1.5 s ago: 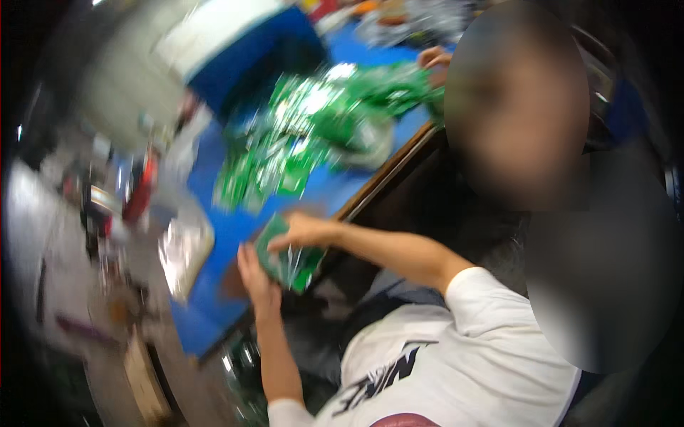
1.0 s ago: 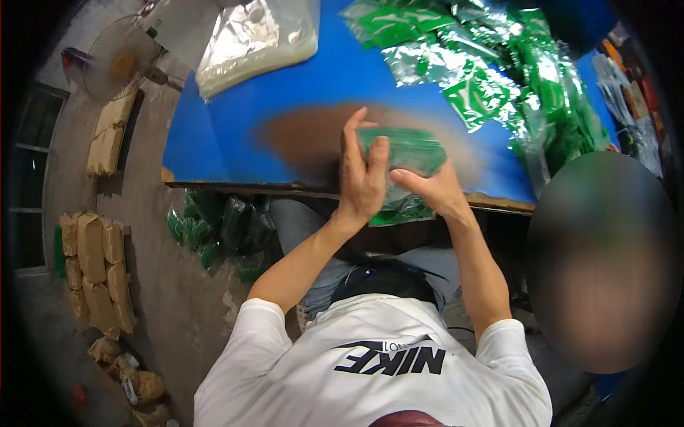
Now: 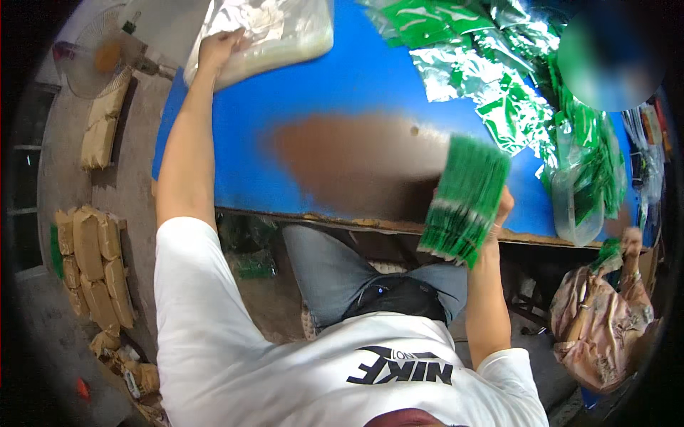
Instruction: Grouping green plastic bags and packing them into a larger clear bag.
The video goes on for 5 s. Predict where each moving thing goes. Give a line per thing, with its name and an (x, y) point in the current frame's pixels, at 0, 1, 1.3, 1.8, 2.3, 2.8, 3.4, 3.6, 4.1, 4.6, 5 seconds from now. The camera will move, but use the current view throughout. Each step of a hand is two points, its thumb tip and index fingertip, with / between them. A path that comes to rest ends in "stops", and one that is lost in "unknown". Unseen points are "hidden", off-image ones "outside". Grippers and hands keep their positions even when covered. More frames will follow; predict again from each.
stack of green plastic bags: (465, 200) (398, 188) (430, 157) (394, 212) (413, 268) (379, 163) (385, 137) (378, 137) (350, 134) (350, 134) (380, 129)
large clear plastic bag: (267, 30) (384, 216) (463, 237) (435, 262) (460, 317) (429, 218) (407, 191) (399, 188) (352, 180) (365, 199) (377, 191)
stack of green plastic bags: (586, 181) (586, 181) (586, 181) (586, 181) (586, 181) (586, 181) (586, 181) (586, 181) (586, 181) (586, 181) (590, 168)
left hand: (240, 31)/(235, 39) (371, 159)/(357, 177) (459, 251)/(439, 263) (479, 172)/(480, 150) (540, 274)/(564, 243) (322, 146)/(359, 143) (323, 125)/(336, 120) (321, 123)/(327, 120) (261, 114)/(255, 107) (314, 106)/(310, 91) (378, 142)/(380, 99)
right hand: (511, 187)/(468, 162) (415, 177)/(391, 174) (449, 150)/(431, 147) (409, 205)/(403, 175) (407, 244)/(397, 207) (451, 145)/(392, 149) (408, 158)/(363, 164) (412, 159)/(384, 165) (365, 180)/(350, 186) (412, 260)/(400, 253) (564, 153)/(618, 171)

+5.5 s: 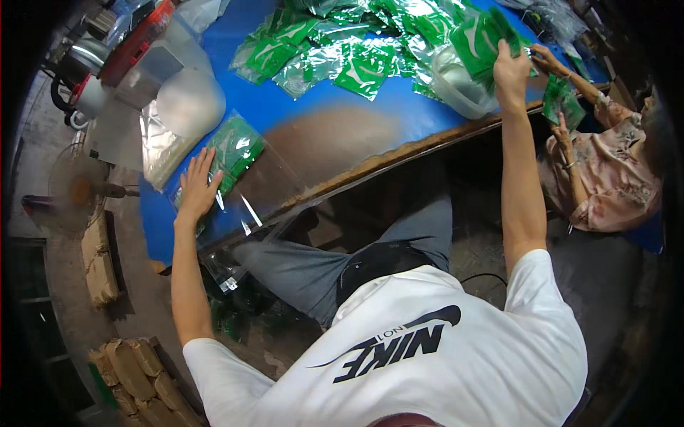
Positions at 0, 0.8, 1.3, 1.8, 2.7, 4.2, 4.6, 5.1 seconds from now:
stack of green plastic bags: (222, 158) (213, 169) (213, 169) (213, 169) (214, 172) (227, 183) (253, 204) (257, 204)
large clear plastic bag: (240, 197) (230, 194) (230, 194) (230, 194) (237, 192) (282, 176) (282, 167) (284, 170)
stack of green plastic bags: (483, 43) (303, 112) (310, 120) (306, 122) (331, 107) (301, 156) (249, 150) (251, 155)
left hand: (221, 171)/(211, 148) (316, 153)/(292, 109) (326, 150)/(312, 119) (276, 134)/(291, 116) (240, 229)/(237, 214) (287, 151)/(283, 148) (223, 145)/(207, 142) (192, 169)/(203, 156)
right hand: (496, 40)/(497, 38) (323, 152)/(321, 91) (334, 157)/(327, 105) (317, 153)/(342, 102) (337, 133)/(358, 76) (298, 156)/(296, 141) (247, 152)/(252, 151) (250, 161)/(269, 140)

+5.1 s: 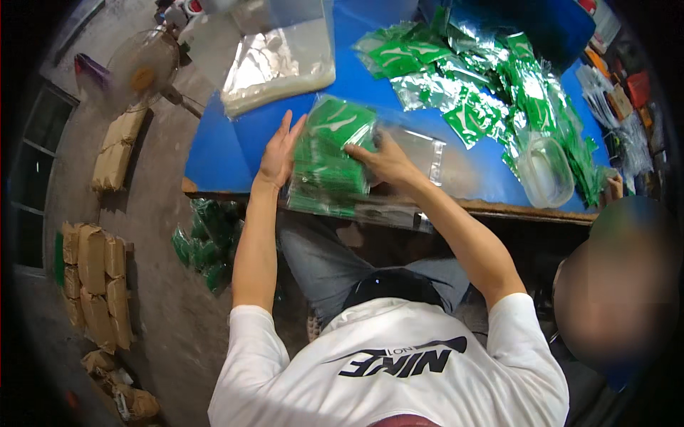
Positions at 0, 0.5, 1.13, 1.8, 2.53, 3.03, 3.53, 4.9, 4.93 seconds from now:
stack of green plastic bags: (323, 179) (314, 176) (317, 168) (310, 148) (251, 142) stops
large clear plastic bag: (363, 162) (354, 168) (359, 173) (345, 180) (266, 169) stops
stack of green plastic bags: (340, 133) (330, 138) (345, 132) (340, 126) (282, 127) stops
fanned bunch of green plastic bags: hidden hidden hidden hidden (412, 183) (378, 209) (374, 204) (349, 200) (353, 200)
loose green plastic bags: (444, 101) (444, 101) (444, 101) (423, 112) (429, 135) (424, 136) (423, 144) (450, 139) (452, 137)
left hand: (278, 115)/(289, 109) (297, 137)/(288, 113) (304, 168)/(316, 115) (336, 171)/(338, 131) (379, 241)/(381, 236) (378, 220)/(381, 212) (373, 218)/(379, 209) (349, 219)/(359, 211) (351, 219)/(362, 212)
right hand: (343, 139)/(361, 129) (340, 178)/(361, 143) (344, 206)/(335, 198) (407, 110)/(426, 86) (418, 205)/(420, 185) (438, 158)/(450, 128) (434, 168)/(430, 164) (441, 165)/(440, 150) (448, 157)/(446, 143)

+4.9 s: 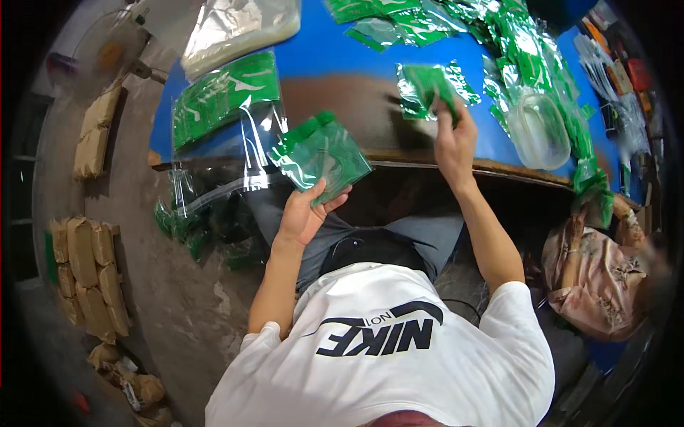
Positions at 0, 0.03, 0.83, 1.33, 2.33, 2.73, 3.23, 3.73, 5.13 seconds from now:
fanned bunch of green plastic bags: (321, 158) (325, 158) (329, 158) (347, 156) (325, 166) (328, 165) (350, 213) (307, 178) (360, 169)
loose green plastic bags: (433, 90) (436, 87) (452, 92) (452, 92) hidden hidden hidden hidden hidden
loose green plastic bags: hidden hidden hidden (425, 22) (390, 28) (403, 81) (448, 83) (448, 83) hidden
left hand: (321, 179)/(332, 169) (322, 179)/(336, 170) (312, 173)/(337, 165) (343, 181)/(344, 165) (330, 196)/(324, 170) (335, 194)/(330, 168) (331, 210)/(332, 194) (317, 200)/(323, 172) (330, 207)/(334, 189)
right hand: (423, 119)/(423, 104) (432, 111)/(430, 96) (358, 195)/(335, 173) (386, 167)/(384, 150) (356, 31)/(370, 5) (386, 103)/(391, 58) (371, 176)/(364, 155) (369, 161)/(371, 149) (365, 74)/(389, 70)

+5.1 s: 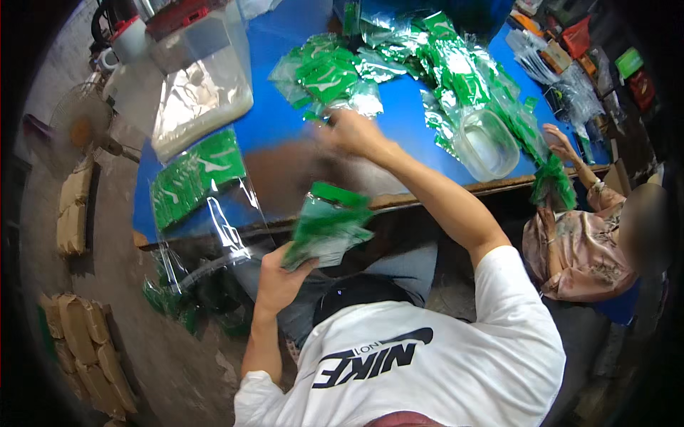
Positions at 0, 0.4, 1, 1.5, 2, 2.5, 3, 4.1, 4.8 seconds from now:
fanned bunch of green plastic bags: (329, 226) (309, 231) (320, 223) (329, 227) (322, 221) (296, 222) (292, 229) (307, 237) (306, 249)
small green plastic bag: hidden (361, 127) (362, 145) (354, 131) hidden hidden hidden hidden hidden
small green plastic bag: hidden (322, 115) (322, 115) (322, 115) (328, 114) (325, 162) (307, 211) hidden hidden
small pile of green plastic bags: (317, 70) (317, 70) (317, 70) (317, 70) (317, 70) (317, 70) (317, 70) (340, 131) (336, 134)
left hand: (309, 265)/(309, 249) (307, 253)/(310, 235) (319, 239)/(322, 224) (329, 242)/(329, 228) (331, 249)/(325, 229) (298, 245)/(299, 230) (302, 253)/(303, 236) (307, 264)/(306, 242) (306, 279)/(315, 254)
right hand: (317, 140)/(338, 129) (369, 130)/(370, 121) (342, 216)/(337, 199) (372, 133)/(368, 129) (324, 144)/(328, 120) (333, 170)/(317, 157) (333, 205)/(329, 195) (357, 193)/(355, 164) (354, 190)/(352, 160)

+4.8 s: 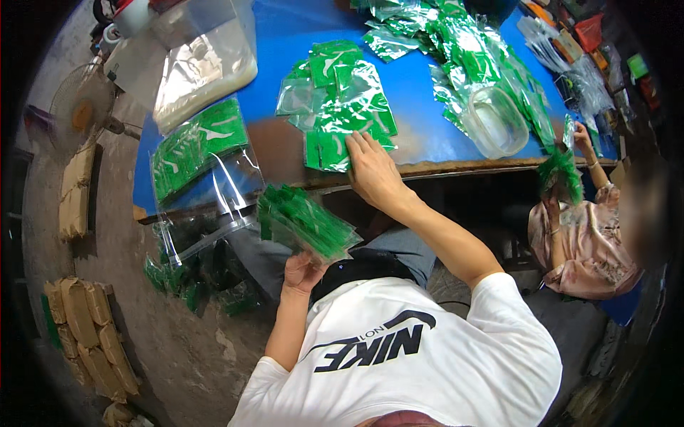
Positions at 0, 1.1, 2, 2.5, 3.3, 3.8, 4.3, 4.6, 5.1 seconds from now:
fanned bunch of green plastic bags: (306, 222) (299, 212) (288, 205) (315, 205) (301, 205) (310, 204) (298, 202) (333, 234) (337, 199)
small pile of green plastic bags: (337, 105) (324, 85) (340, 96) (342, 95) (320, 92) (323, 88) (320, 86) (312, 84) (312, 84)
small green plastic bag: hidden hidden hidden hidden (334, 132) (326, 138) (326, 138) (321, 141) (329, 158)
left hand: (305, 253)/(315, 228) (300, 247)/(313, 201) (291, 243)/(284, 217) (305, 249)/(302, 221) (297, 234)/(297, 214) (300, 238)/(302, 217) (290, 233)/(296, 213) (325, 259)/(318, 228) (324, 233)/(313, 195)
right hand: (355, 162)/(354, 131) (377, 147)/(372, 140) (352, 134)/(362, 122) (356, 141)/(364, 132) (343, 171)/(339, 144) (359, 75)/(366, 68) (342, 89)/(339, 71) (353, 138)/(354, 133) (302, 142)/(325, 142)

